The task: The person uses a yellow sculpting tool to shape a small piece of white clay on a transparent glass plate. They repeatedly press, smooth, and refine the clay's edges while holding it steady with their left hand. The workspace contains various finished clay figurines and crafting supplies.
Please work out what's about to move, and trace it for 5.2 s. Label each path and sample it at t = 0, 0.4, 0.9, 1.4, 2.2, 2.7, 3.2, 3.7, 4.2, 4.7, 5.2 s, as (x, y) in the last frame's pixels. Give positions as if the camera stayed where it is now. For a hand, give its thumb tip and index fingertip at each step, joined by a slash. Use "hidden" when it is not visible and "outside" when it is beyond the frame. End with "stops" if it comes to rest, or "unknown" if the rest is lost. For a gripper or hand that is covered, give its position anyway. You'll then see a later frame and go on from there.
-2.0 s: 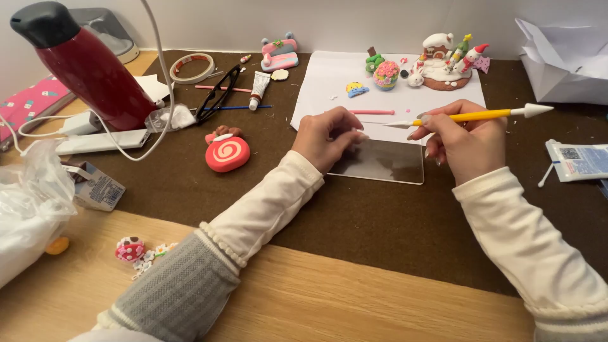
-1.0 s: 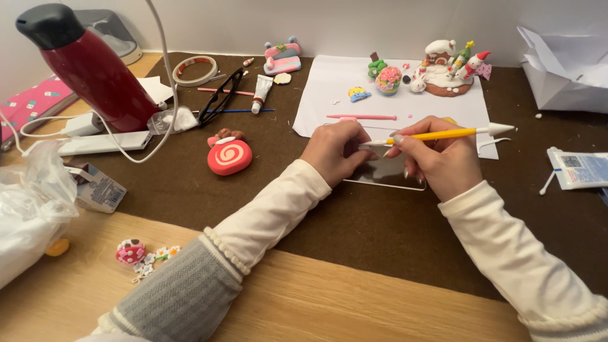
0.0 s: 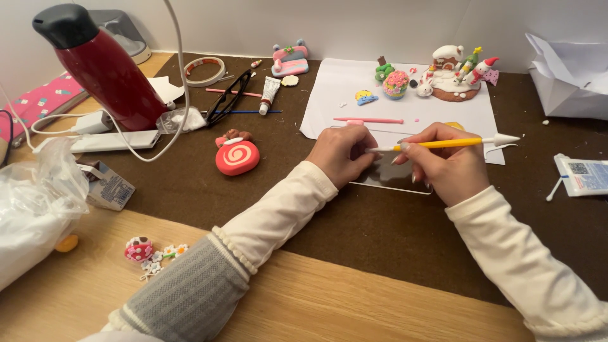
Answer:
yellow sculpting tool with white tips: (444, 143) (449, 138) (454, 137) (460, 137) (443, 141) (446, 143) (453, 140) (454, 141) (461, 139) (442, 143) (439, 145)
left hand: (373, 155)/(373, 149) (372, 151)/(371, 143) (374, 151)/(371, 143) (374, 148)/(368, 147) (374, 153)/(372, 145) (375, 153)/(372, 144) (375, 154)/(373, 146) (374, 151)/(372, 145) (376, 152)/(373, 143) (377, 151)/(374, 145) (377, 173)/(376, 153)
right hand: (404, 147)/(404, 148) (413, 141)/(412, 141) (415, 141)/(415, 140) (424, 139)/(424, 145) (403, 143)/(402, 142) (406, 145)/(404, 142) (412, 144)/(409, 143) (418, 147)/(415, 144) (419, 141)/(416, 140) (404, 143)/(402, 144) (403, 151)/(403, 152)

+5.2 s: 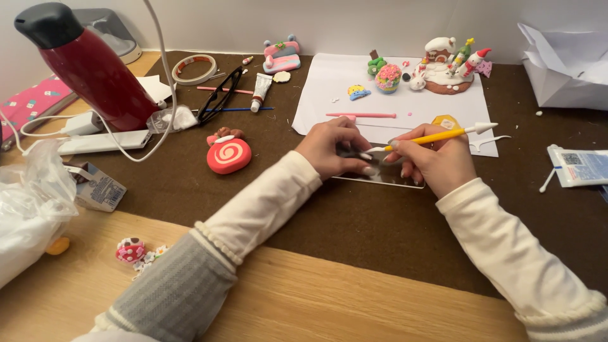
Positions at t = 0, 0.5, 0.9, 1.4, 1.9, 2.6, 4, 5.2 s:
yellow sculpting tool with white tips: (431, 139) (440, 141) (442, 141) (438, 144) (454, 138) (449, 140) stops
left hand: (370, 169)/(368, 149) (361, 164)/(363, 153) (367, 158)/(364, 151) (368, 159)/(365, 152) (376, 172)/(369, 147) (365, 159)/(371, 153) (372, 171)/(381, 157) (369, 164)/(369, 157)
right hand: (395, 146)/(395, 146) (404, 144)/(406, 154) (407, 144)/(407, 151) (402, 146)/(401, 154) (416, 139)/(419, 149) (413, 145)/(415, 152) (415, 151)/(418, 164) (416, 146)/(412, 153)

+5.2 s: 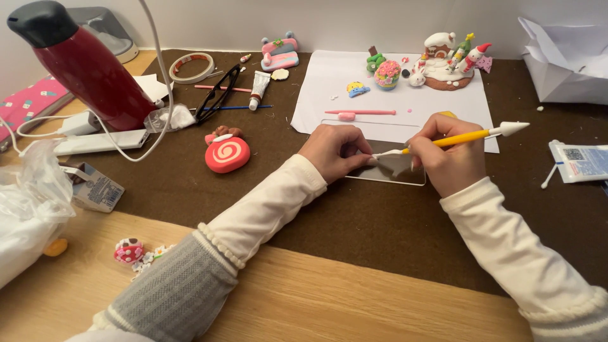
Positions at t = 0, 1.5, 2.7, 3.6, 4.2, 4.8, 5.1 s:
yellow sculpting tool with white tips: (450, 141) (442, 171) (439, 177) (437, 178) (433, 180) (431, 181) (441, 173)
right hand: (417, 142)/(414, 150) (407, 154)/(403, 152) (407, 163)/(405, 175) (405, 161)/(407, 175) (403, 167)/(406, 178) (400, 165)/(399, 172) (407, 158)/(407, 168)

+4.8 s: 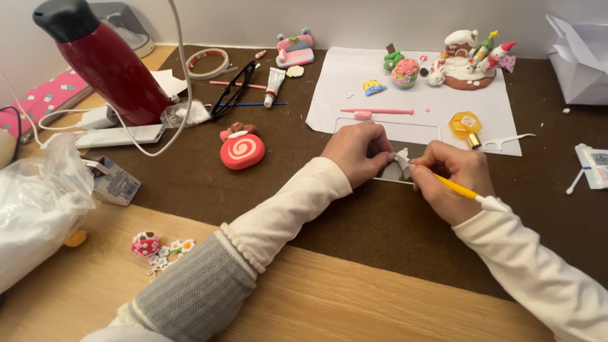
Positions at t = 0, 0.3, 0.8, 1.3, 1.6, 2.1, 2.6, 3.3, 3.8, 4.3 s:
yellow sculpting tool with white tips: (449, 183) (460, 176) (453, 179) (451, 182) (454, 178) (447, 181) (457, 179) (456, 182) (453, 183) (447, 186)
left hand: (388, 157)/(386, 153) (388, 156)/(384, 156) (388, 156)/(385, 155) (390, 156)/(397, 155) (390, 156)/(397, 156) (390, 156)/(398, 157) (392, 157)/(399, 156) (389, 157)/(397, 157) (391, 154)/(391, 154) (389, 156)/(387, 152)
right hand: (417, 166)/(416, 173) (425, 159)/(425, 169) (421, 161)/(422, 174) (424, 165)/(428, 175) (426, 160)/(429, 172) (424, 165)/(431, 175) (430, 159)/(430, 171) (429, 157)/(433, 171) (426, 163)/(431, 173) (420, 164)/(426, 176)

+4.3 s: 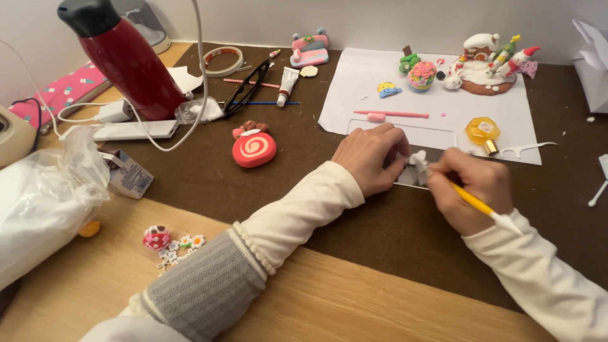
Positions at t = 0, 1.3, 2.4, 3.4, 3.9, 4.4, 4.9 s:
yellow sculpting tool with white tips: (463, 193) (464, 194) (476, 162) (460, 176) (470, 174) stops
small piece of white clay: (414, 159) (414, 159) (426, 146) (424, 142) (421, 137) (421, 140) (413, 132)
left hand: (402, 159)/(401, 155) (403, 160)/(401, 156) (423, 147)/(420, 142) (425, 151)/(423, 132) (418, 138)/(424, 123) (419, 147)/(424, 129) (414, 129)/(416, 138)
right hand: (435, 169)/(441, 182) (434, 169)/(439, 181) (456, 148)/(442, 133) (428, 158)/(431, 135) (436, 150)/(440, 134) (439, 146)/(440, 131) (440, 148)/(440, 132)

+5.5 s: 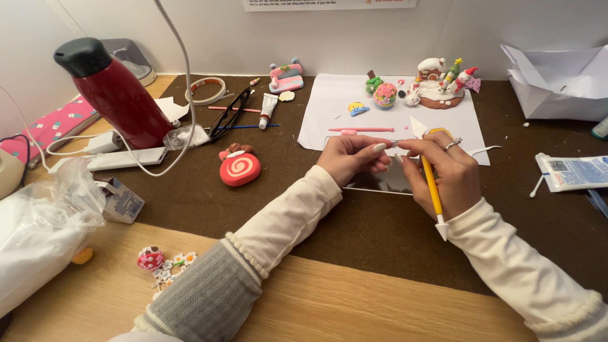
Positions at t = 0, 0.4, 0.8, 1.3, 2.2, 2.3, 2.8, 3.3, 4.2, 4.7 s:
small piece of white clay: (388, 147) (374, 132) (390, 149) (396, 152) (377, 140) (376, 136) (389, 153) (391, 149) (382, 150) (393, 152)
left hand: (384, 145)/(389, 144) (376, 129)/(374, 157) (384, 145)/(391, 145) (386, 151)/(379, 158) (378, 140)/(380, 161) (380, 133)/(374, 166) (384, 141)/(393, 150) (387, 147)/(385, 156) (388, 156)/(390, 146) (388, 150)/(392, 149)

